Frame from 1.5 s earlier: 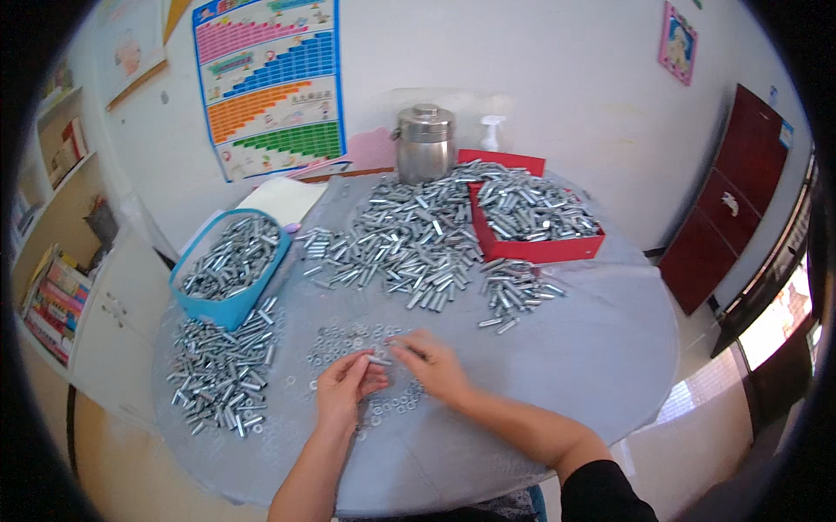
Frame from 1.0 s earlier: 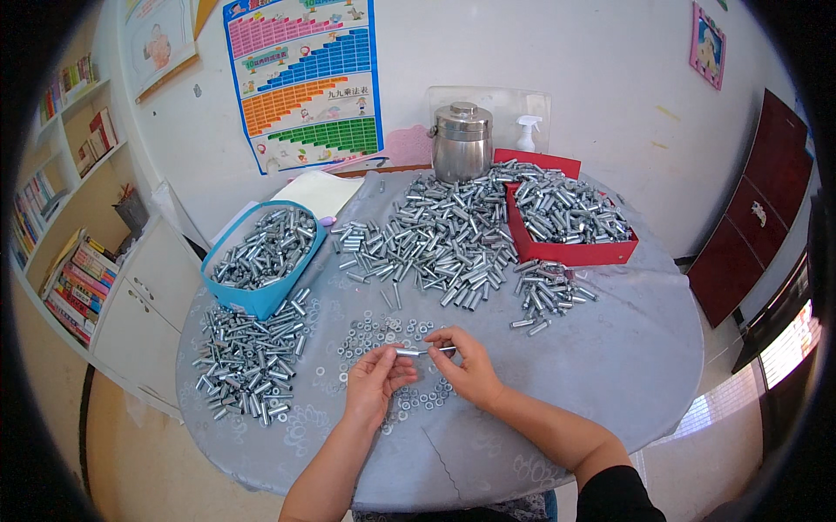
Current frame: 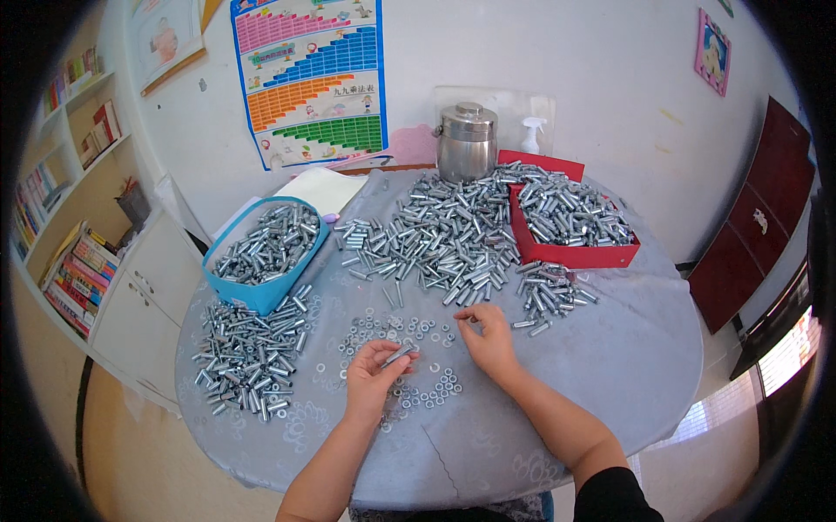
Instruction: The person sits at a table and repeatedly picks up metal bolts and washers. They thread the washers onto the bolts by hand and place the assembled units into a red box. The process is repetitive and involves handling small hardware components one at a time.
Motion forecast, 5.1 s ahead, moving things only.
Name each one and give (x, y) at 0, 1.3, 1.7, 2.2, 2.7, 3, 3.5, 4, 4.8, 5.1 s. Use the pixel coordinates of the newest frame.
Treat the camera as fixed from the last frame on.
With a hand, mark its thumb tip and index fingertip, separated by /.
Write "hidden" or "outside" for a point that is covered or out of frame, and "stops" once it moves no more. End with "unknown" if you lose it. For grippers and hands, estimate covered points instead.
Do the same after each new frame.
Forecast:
silver metal sleeve: (400, 352) (401, 357) (412, 354) (384, 336) (384, 335) (389, 338) (412, 353) stops
silver threaded bolt: (396, 356) (403, 358) (413, 353) (385, 335) (385, 334) (390, 336) (414, 351) stops
small metal washer: (457, 317) (415, 363) (422, 350) (391, 330) (391, 331) (396, 333) (420, 348) (419, 350) (412, 343) (417, 347)
small hex nut: hidden hidden hidden hidden hidden (424, 396) (428, 343) stops
left hand: (406, 361)/(399, 348) (387, 347)/(387, 345) (399, 354)/(400, 357) (370, 341)/(374, 342) (372, 341)/(375, 341) (377, 343)/(378, 343) (397, 353)/(400, 354) (396, 354)/(400, 358) (386, 349)/(394, 353) (393, 352)/(398, 355)
right hand: (458, 327)/(459, 318) (424, 364)/(423, 356) (427, 355)/(424, 340) (405, 406)/(387, 387) (430, 381)/(423, 373) (429, 398)/(427, 390) (436, 344)/(434, 339) (428, 355)/(424, 343) (431, 358)/(431, 343) (431, 353)/(429, 338)

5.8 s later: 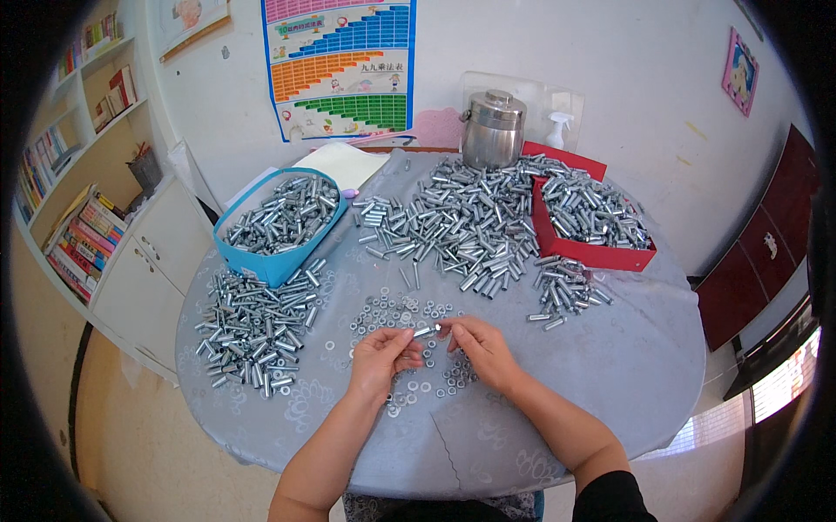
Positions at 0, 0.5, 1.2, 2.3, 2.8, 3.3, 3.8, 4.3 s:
silver metal sleeve: (422, 333) (426, 333) (578, 291) hidden hidden hidden hidden hidden
silver threaded bolt: (425, 331) (428, 334) (580, 293) hidden hidden hidden hidden hidden
silver sleeved anchor bolt: (538, 317) (538, 317) (538, 317) (539, 318) (535, 323) (532, 324) (518, 337) (467, 378)
left hand: (406, 332)/(409, 336) (411, 335)/(412, 337) (405, 329)/(409, 324) (399, 326)/(404, 325) (405, 334)/(410, 332) (406, 340)/(413, 339) (410, 344)/(416, 342) (456, 386)/(461, 369)
right hand: (456, 325)/(443, 336) (455, 330)/(448, 326) (575, 306)/(580, 299) (544, 324)/(549, 311) (554, 329)/(553, 320) (546, 330)/(545, 320) (527, 342)/(527, 333) (485, 383)/(482, 367)

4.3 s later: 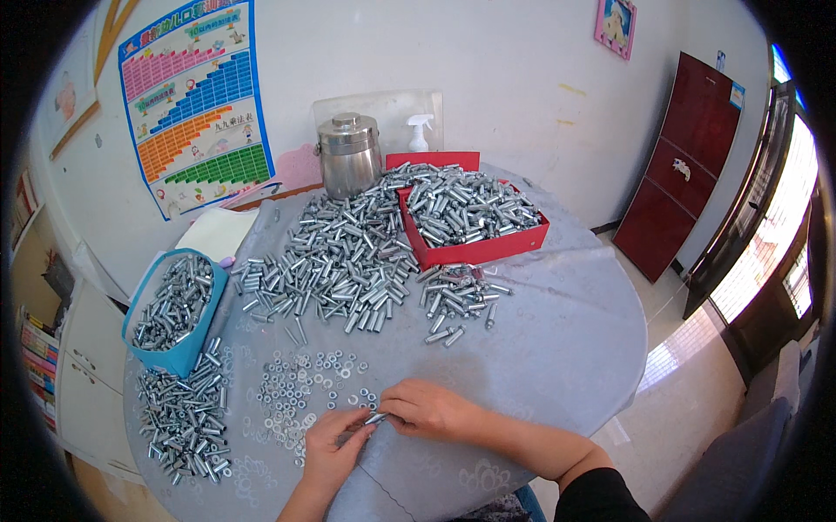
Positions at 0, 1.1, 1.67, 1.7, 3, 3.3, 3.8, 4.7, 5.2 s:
silver sleeved anchor bolt: (375, 419) (377, 418) (338, 392) (335, 391) (303, 394) (303, 394) (303, 394) (304, 394) (323, 402)
small hex nut: hidden hidden hidden hidden hidden hidden hidden (391, 411) (355, 385)
left hand: (368, 429)/(366, 412) (365, 424)/(373, 415) (328, 404)/(331, 392) (323, 404)/(326, 391) (294, 405)/(296, 394) (295, 406)/(297, 395) (295, 407)/(296, 397) (297, 406)/(300, 395) (313, 413)/(317, 402)
right hand: (396, 418)/(385, 406) (391, 413)/(393, 404) (413, 341)/(407, 324) (417, 331)/(410, 314) (483, 317)/(479, 310) (482, 314)/(479, 304) (475, 296)/(474, 282) (403, 408)/(398, 396) (362, 396)/(358, 380)

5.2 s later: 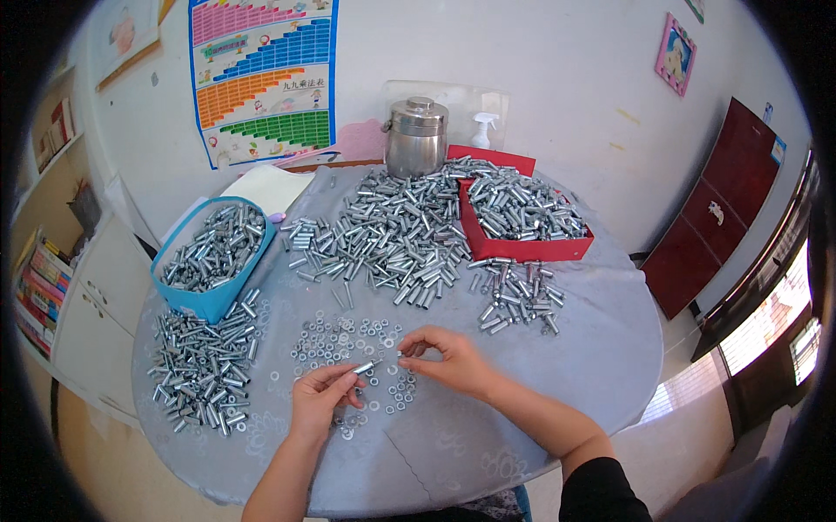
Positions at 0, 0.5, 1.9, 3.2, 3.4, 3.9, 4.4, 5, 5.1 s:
silver sleeved anchor bolt: (363, 368) (375, 379) (384, 380) hidden hidden hidden hidden hidden hidden
small hex nut: (400, 355) (392, 374) (400, 376) hidden hidden hidden hidden hidden hidden
silver metal sleeve: hidden hidden hidden hidden hidden (400, 300) (357, 370) (354, 367) (356, 374)
silver threaded bolt: hidden hidden hidden (402, 297) (403, 298) (397, 308) (371, 367) (376, 359) (364, 368)
left hand: (351, 377)/(355, 367) (360, 385)/(365, 378) (370, 388)/(373, 377) (342, 366)/(349, 359) (343, 366)/(350, 360) (346, 366)/(353, 360) (363, 378)/(359, 358) (349, 373)/(348, 364) (361, 379)/(358, 370)
right hand: (405, 366)/(404, 351) (398, 381)/(396, 369) (396, 384)/(387, 369) (415, 289)/(407, 286) (412, 284)/(407, 284) (407, 302)/(404, 296) (376, 369)/(369, 362) (380, 361)/(374, 351) (378, 366)/(372, 356)

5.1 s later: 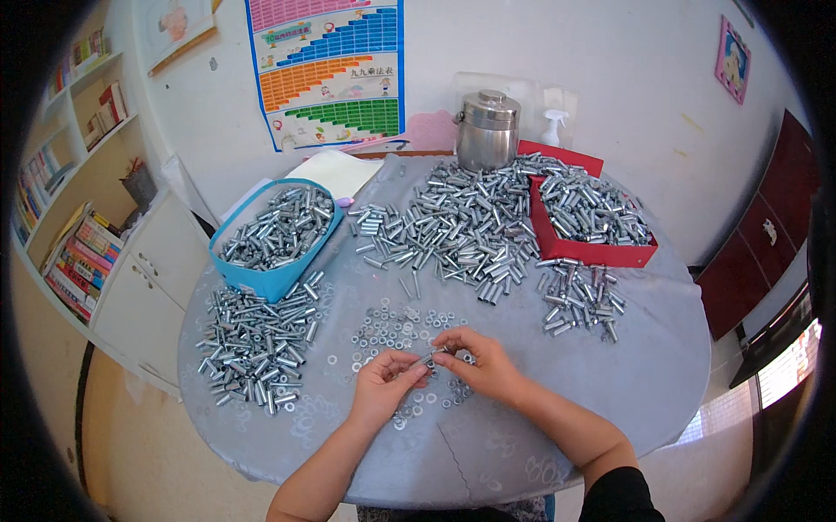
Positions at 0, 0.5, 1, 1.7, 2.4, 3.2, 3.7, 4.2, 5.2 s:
silver metal sleeve: (417, 364) (404, 351) (408, 357) (412, 357) stops
silver threaded bolt: (426, 359) (404, 353) (412, 360) (417, 357) stops
small metal washer: hidden hidden (452, 362) (430, 358) (427, 348) stops
left hand: (421, 370)/(419, 360) (407, 363)/(403, 351) (402, 357)/(397, 342) (396, 353)/(397, 354) (399, 355)/(401, 355) (400, 356)/(403, 356) (398, 354)/(400, 355) stops
right hand: (440, 358)/(436, 347) (460, 363)/(462, 352) (457, 366)/(456, 356) (437, 363)/(437, 352) (451, 353)/(452, 345) (442, 353)/(439, 342) (443, 363)/(439, 350) (446, 349)/(442, 336) (450, 340)/(434, 344)

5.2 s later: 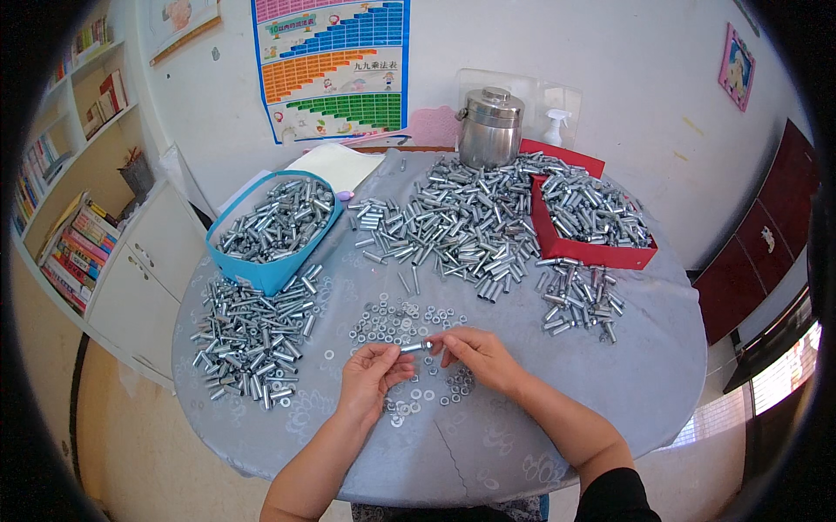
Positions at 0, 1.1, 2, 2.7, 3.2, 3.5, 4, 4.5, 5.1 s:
silver metal sleeve: (411, 348) (565, 272) hidden hidden hidden hidden hidden hidden hidden
silver threaded bolt: (415, 347) (568, 273) hidden hidden hidden hidden hidden hidden hidden
silver threaded bolt: hidden hidden hidden (492, 263) (418, 348) (415, 345) (412, 353) (408, 340) (412, 344)
silver metal sleeve: hidden hidden (525, 244) (500, 256) (434, 333) (447, 326) (423, 355) (404, 341) (407, 345)
small metal washer: hidden hidden hidden hidden hidden hidden hidden (429, 395) (429, 352)
left hand: (392, 349)/(395, 349) (392, 347)/(397, 340) (396, 350)/(402, 344) (401, 349)/(407, 342) (400, 353)/(399, 350) (396, 350)/(396, 350) (405, 352)/(414, 349) (386, 344)/(394, 339) (391, 346)/(399, 342)
right hand: (450, 337)/(434, 341) (574, 279)/(574, 274) (525, 251)/(530, 244) (494, 271)/(502, 261) (439, 343)/(443, 325) (448, 331)/(447, 318) (428, 362)/(423, 346) (437, 398)/(436, 386) (435, 357)/(437, 350)

